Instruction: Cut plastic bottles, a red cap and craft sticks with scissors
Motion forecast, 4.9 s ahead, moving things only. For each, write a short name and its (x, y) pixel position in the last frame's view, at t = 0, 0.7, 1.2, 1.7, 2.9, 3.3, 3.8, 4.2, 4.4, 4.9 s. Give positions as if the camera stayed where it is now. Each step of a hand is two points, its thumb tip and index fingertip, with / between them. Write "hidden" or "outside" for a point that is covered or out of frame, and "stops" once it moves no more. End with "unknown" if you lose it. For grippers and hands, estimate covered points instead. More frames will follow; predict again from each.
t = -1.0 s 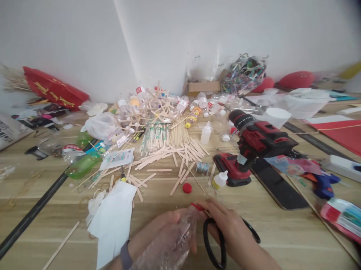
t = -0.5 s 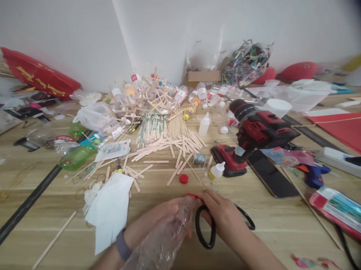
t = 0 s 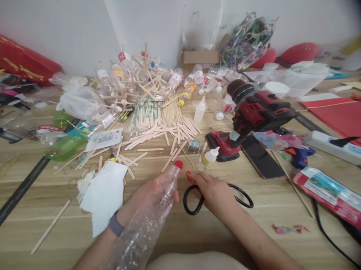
clear plastic bottle: (146, 224) (143, 228) (162, 206) (163, 199) (165, 203) (160, 206) (160, 206) (158, 208) (157, 209) (159, 206)
black-handled scissors: (210, 192) (219, 184) (233, 199) (233, 199) (233, 199) (225, 188) (236, 180) (187, 188) (180, 182) (175, 178)
left hand: (165, 181)/(181, 180) (155, 177)/(174, 177) (151, 169)/(161, 161) (164, 180)/(167, 172) (155, 178)/(164, 168) (155, 170)/(167, 171) (151, 168)/(165, 169) (152, 166)/(161, 172) (151, 170)/(161, 171) (153, 169)/(162, 171)
right hand: (196, 184)/(189, 178) (221, 187)/(208, 169) (175, 207)/(173, 187) (161, 196)/(163, 179) (191, 192)/(188, 190) (232, 191)/(225, 183) (231, 184)/(227, 182) (183, 189)/(185, 194) (179, 183)/(186, 189) (171, 179)/(179, 173)

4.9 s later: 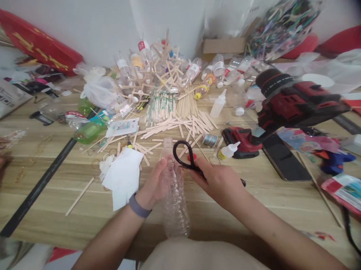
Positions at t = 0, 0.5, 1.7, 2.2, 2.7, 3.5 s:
clear plastic bottle: (174, 192) (176, 192) (168, 200) (174, 197) (176, 195) (177, 197)
left hand: (170, 157)/(177, 160) (173, 158)/(180, 160) (172, 156)/(181, 167) (172, 156)/(180, 165) (174, 156)/(180, 164) (173, 157)/(181, 167)
right hand: (187, 168)/(194, 164) (190, 169)/(196, 172) (190, 168)/(195, 170) stops

